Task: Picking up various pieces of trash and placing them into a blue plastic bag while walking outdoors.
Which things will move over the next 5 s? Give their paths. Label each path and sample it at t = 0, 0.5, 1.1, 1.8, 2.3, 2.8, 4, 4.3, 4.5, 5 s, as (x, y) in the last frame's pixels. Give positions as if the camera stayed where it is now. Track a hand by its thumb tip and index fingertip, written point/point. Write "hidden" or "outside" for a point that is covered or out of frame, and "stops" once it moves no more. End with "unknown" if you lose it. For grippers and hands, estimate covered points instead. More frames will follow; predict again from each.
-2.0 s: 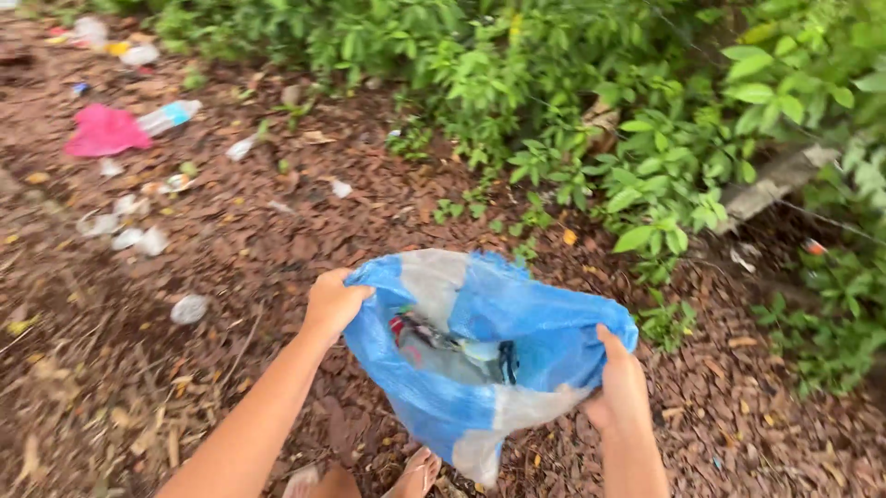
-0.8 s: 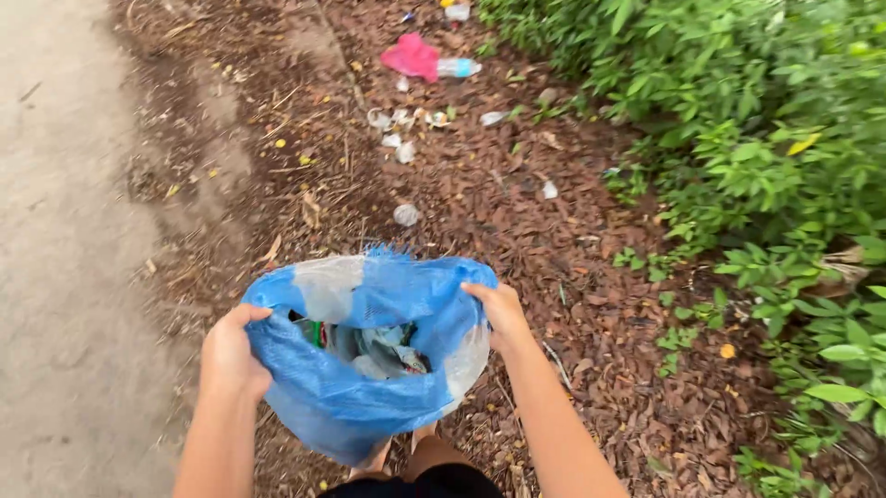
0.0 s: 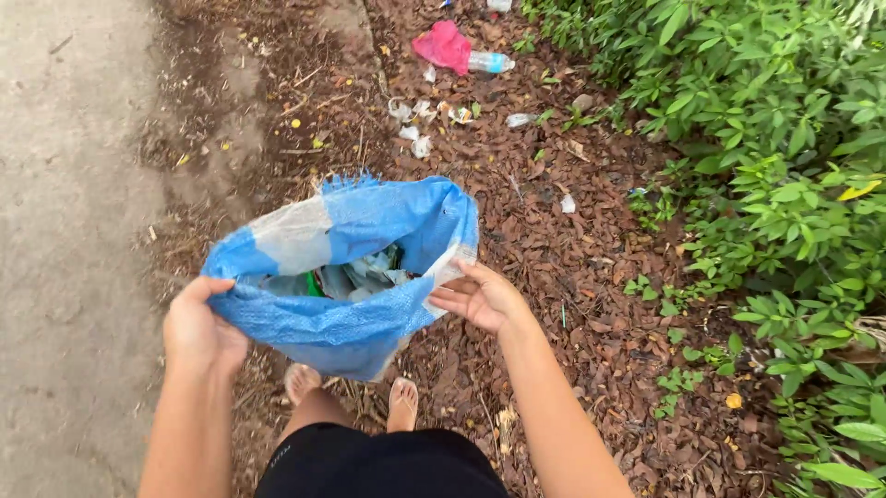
blue and white woven sack: (343, 274) (343, 233) (301, 196) (300, 196) (337, 127) (397, 190) (454, 275) (457, 296) (465, 299) (463, 342)
left hand: (222, 282)/(226, 273) (232, 231)/(242, 221) (211, 243)/(218, 237) (234, 232)/(210, 213) (257, 125)/(263, 125) (355, 131)/(366, 139) (464, 202)/(463, 212) (493, 214)/(488, 222) (498, 229)/(499, 229) (455, 237)/(461, 243)
right hand: (462, 260)/(450, 264) (463, 221)/(451, 207) (398, 187)/(380, 182) (364, 148)/(348, 147) (410, 98)/(404, 107) (465, 231)/(465, 234) (505, 315)/(500, 315) (495, 319)/(496, 330) (532, 325)/(508, 338) (530, 379)/(506, 388)

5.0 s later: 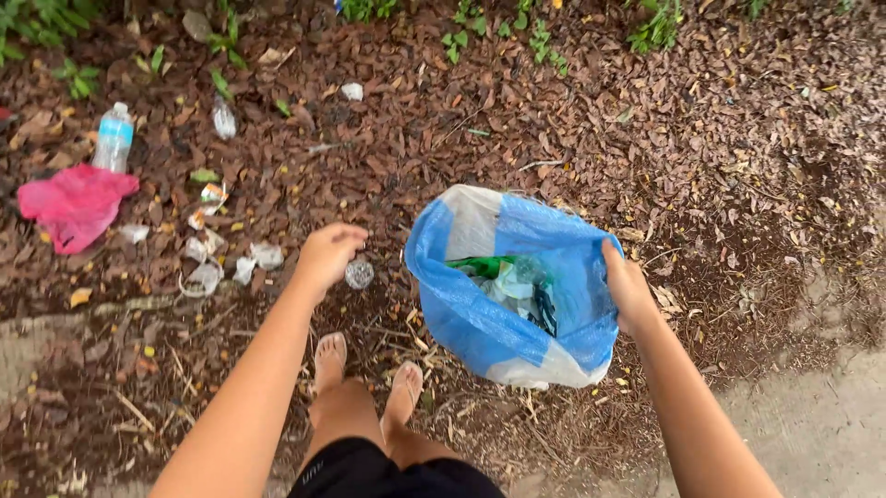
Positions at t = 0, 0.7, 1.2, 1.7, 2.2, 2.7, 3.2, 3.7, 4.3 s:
blue and white woven sack: (512, 286) (511, 232) (522, 218) (487, 190) (460, 195) (462, 190) (464, 192) (467, 203) (452, 219)
round clear plastic cup: (359, 274) (359, 274) (359, 274) (359, 274) (359, 274) (423, 208) (431, 186) (397, 149) hidden
left hand: (359, 242)/(366, 234) (478, 239)/(485, 215) (449, 214)/(445, 214) (393, 220)/(401, 221) (398, 253)/(394, 241) (380, 264)/(388, 261) (399, 242)/(397, 230) (368, 152)/(368, 147) (401, 178)/(410, 172)
right hand: (608, 242)/(585, 262) (595, 225)/(574, 239) (600, 236)/(578, 248) (551, 197)/(536, 205) (517, 184)/(502, 194) (536, 178)/(518, 184) (538, 176)/(520, 173) (517, 171)/(501, 179) (517, 172)/(497, 182)

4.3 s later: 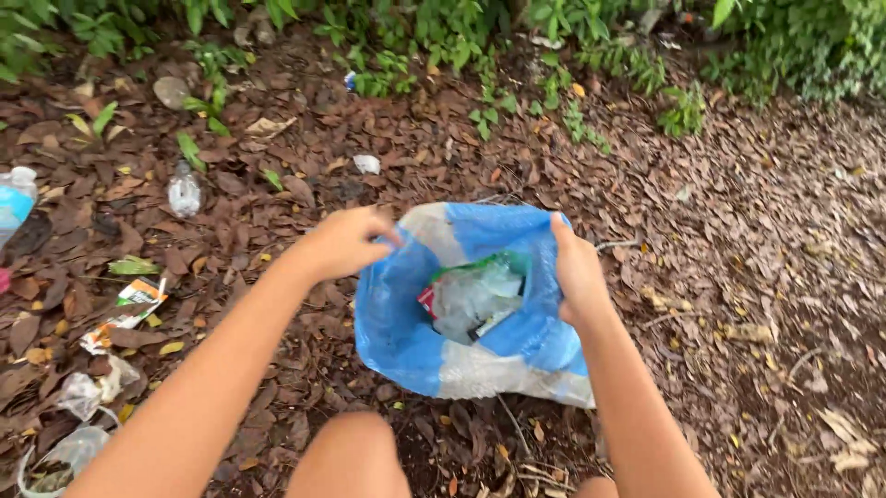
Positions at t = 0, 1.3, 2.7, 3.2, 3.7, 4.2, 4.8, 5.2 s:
blue and white woven sack: (473, 302) (462, 288) (418, 302) (421, 298) (421, 288) (337, 306) (307, 310) (316, 311)
crushed clear plastic cup: hidden (289, 330) (399, 298) (398, 302) hidden hidden hidden hidden
small whitish plastic bag: (242, 350) (242, 350) (219, 398) (326, 269) (338, 287) (234, 322) (183, 335) (195, 332)
broken clear cup with white rim: (66, 454) (66, 454) (66, 454) (66, 454) (66, 454) (66, 454) (21, 481) (39, 416)
left hand: (388, 255)/(400, 245) (274, 348)/(274, 339) (195, 462)/(195, 443) (292, 304)/(304, 289) (267, 308)/(281, 297) (112, 489)/(102, 474) outside/(73, 496) (82, 459)/(56, 426)
right hand: (557, 216)/(529, 237) (505, 203)/(489, 219) (437, 202)/(432, 230) (439, 202)/(431, 225) (422, 186)/(417, 212) (325, 199)/(325, 225) (274, 205)/(280, 235) (281, 202)/(282, 230)

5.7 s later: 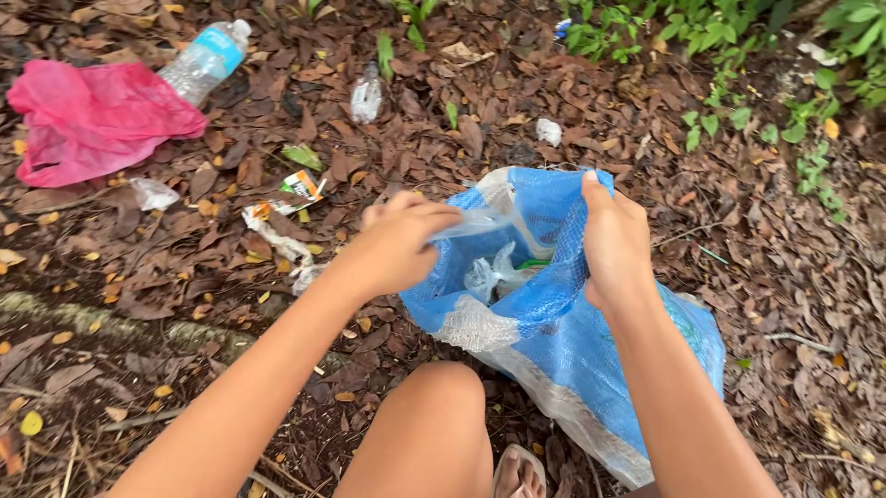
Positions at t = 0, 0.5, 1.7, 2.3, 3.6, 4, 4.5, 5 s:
blue and white woven sack: (561, 302) (583, 307) (552, 293) (558, 296) (537, 270) (524, 266) (511, 263) (507, 258)
small whitish plastic bag: (491, 273) hidden (469, 276) (472, 272) hidden hidden hidden hidden
broken clear cup with white rim: (471, 224) (534, 284) hidden hidden hidden hidden hidden hidden
dirty crumpled plastic wrapper: (295, 260) (295, 260) (306, 262) (352, 231) hidden hidden hidden hidden
left hand: (428, 255)/(455, 219) (480, 281)/(518, 290) (312, 305)/(310, 284) (355, 264)/(348, 228) (311, 248)/(310, 234) (314, 238)/(311, 222) (298, 239)/(298, 230) (314, 241)/(299, 231)
right hand: (593, 176)/(562, 189) (633, 187)/(601, 199) (579, 176)/(552, 189) (593, 171)/(562, 186) (557, 148)/(535, 159) (525, 168)/(508, 176) (544, 168)/(527, 180) (550, 167)/(533, 177)

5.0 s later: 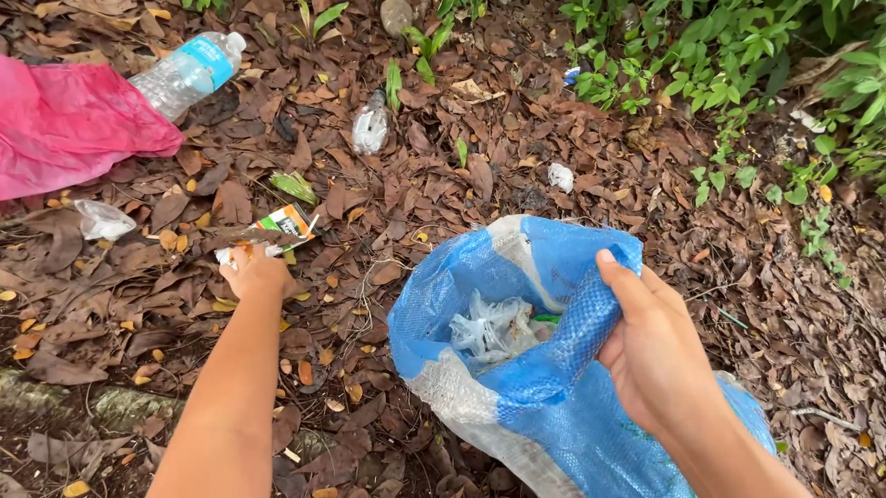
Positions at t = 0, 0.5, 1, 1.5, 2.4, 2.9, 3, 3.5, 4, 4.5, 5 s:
blue and white woven sack: (554, 360) (577, 395) (597, 419) (611, 431) (635, 446) (649, 457) (657, 462) (674, 450) (701, 447) (825, 379) (864, 304)
flattened juice carton with straw: (270, 235) (308, 307) (329, 363) (330, 352) (356, 351) (393, 343) (424, 335) outside (810, 460) (865, 296) outside
left hand: (297, 291)/(280, 277) (314, 295)/(312, 275) (323, 367)/(318, 349) (291, 402)/(303, 382) (319, 389)/(329, 366) (342, 362)/(330, 354) (355, 353)/(349, 327) (532, 394)/(529, 365) (506, 311)/(509, 303) (731, 271)/(757, 216) (728, 223)/(744, 188)
right hand: (610, 257)/(586, 264) (631, 275)/(604, 277) (657, 286)/(627, 290) (673, 307)/(643, 312) (733, 341)/(704, 347) (715, 328)/(685, 339) (720, 325)/(686, 341) (793, 336)/(760, 367) outside/(863, 392) outside outside

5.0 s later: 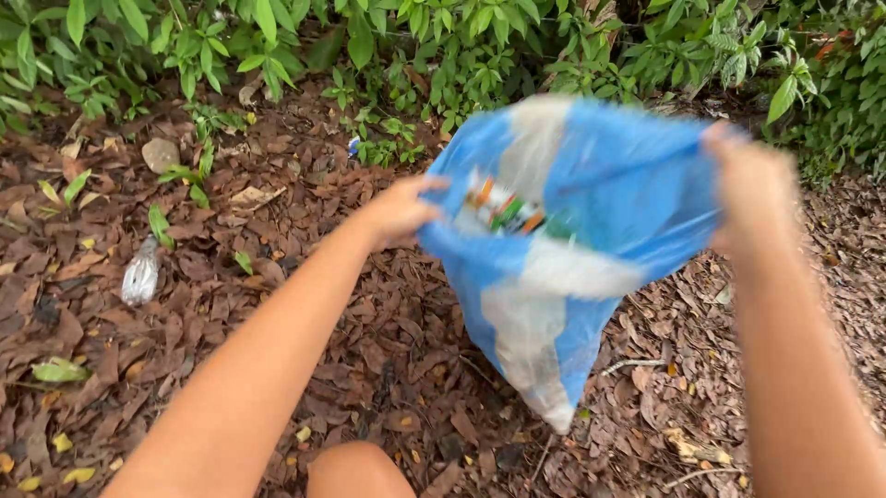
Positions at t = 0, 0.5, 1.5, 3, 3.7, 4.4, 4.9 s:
blue and white woven sack: (554, 235) (535, 312) (540, 338) (534, 299) (527, 298) (482, 343) (439, 350)
flattened juice carton with straw: (503, 208) (480, 276) (494, 293) (496, 275) (484, 272) (420, 315) (372, 335)
small crumpled white scrap: (365, 250) (365, 250) (431, 256) hidden hidden hidden hidden
thin clear plastic strip: (365, 346) (365, 346) (365, 346) (383, 353) (393, 274) (385, 361) (322, 401)
left hand: (446, 220)/(455, 187) (379, 271)/(393, 266) (426, 282)/(424, 263) (362, 380)/(381, 368) (361, 304)/(365, 289) (291, 369)/(301, 354) (161, 402)/(186, 382)
right hand: (716, 128)/(704, 154) (631, 249)/(616, 263) (665, 290)/(644, 303) (582, 257)/(567, 265) (574, 248)/(557, 257) (478, 244)/(469, 247) (425, 238)/(421, 244)

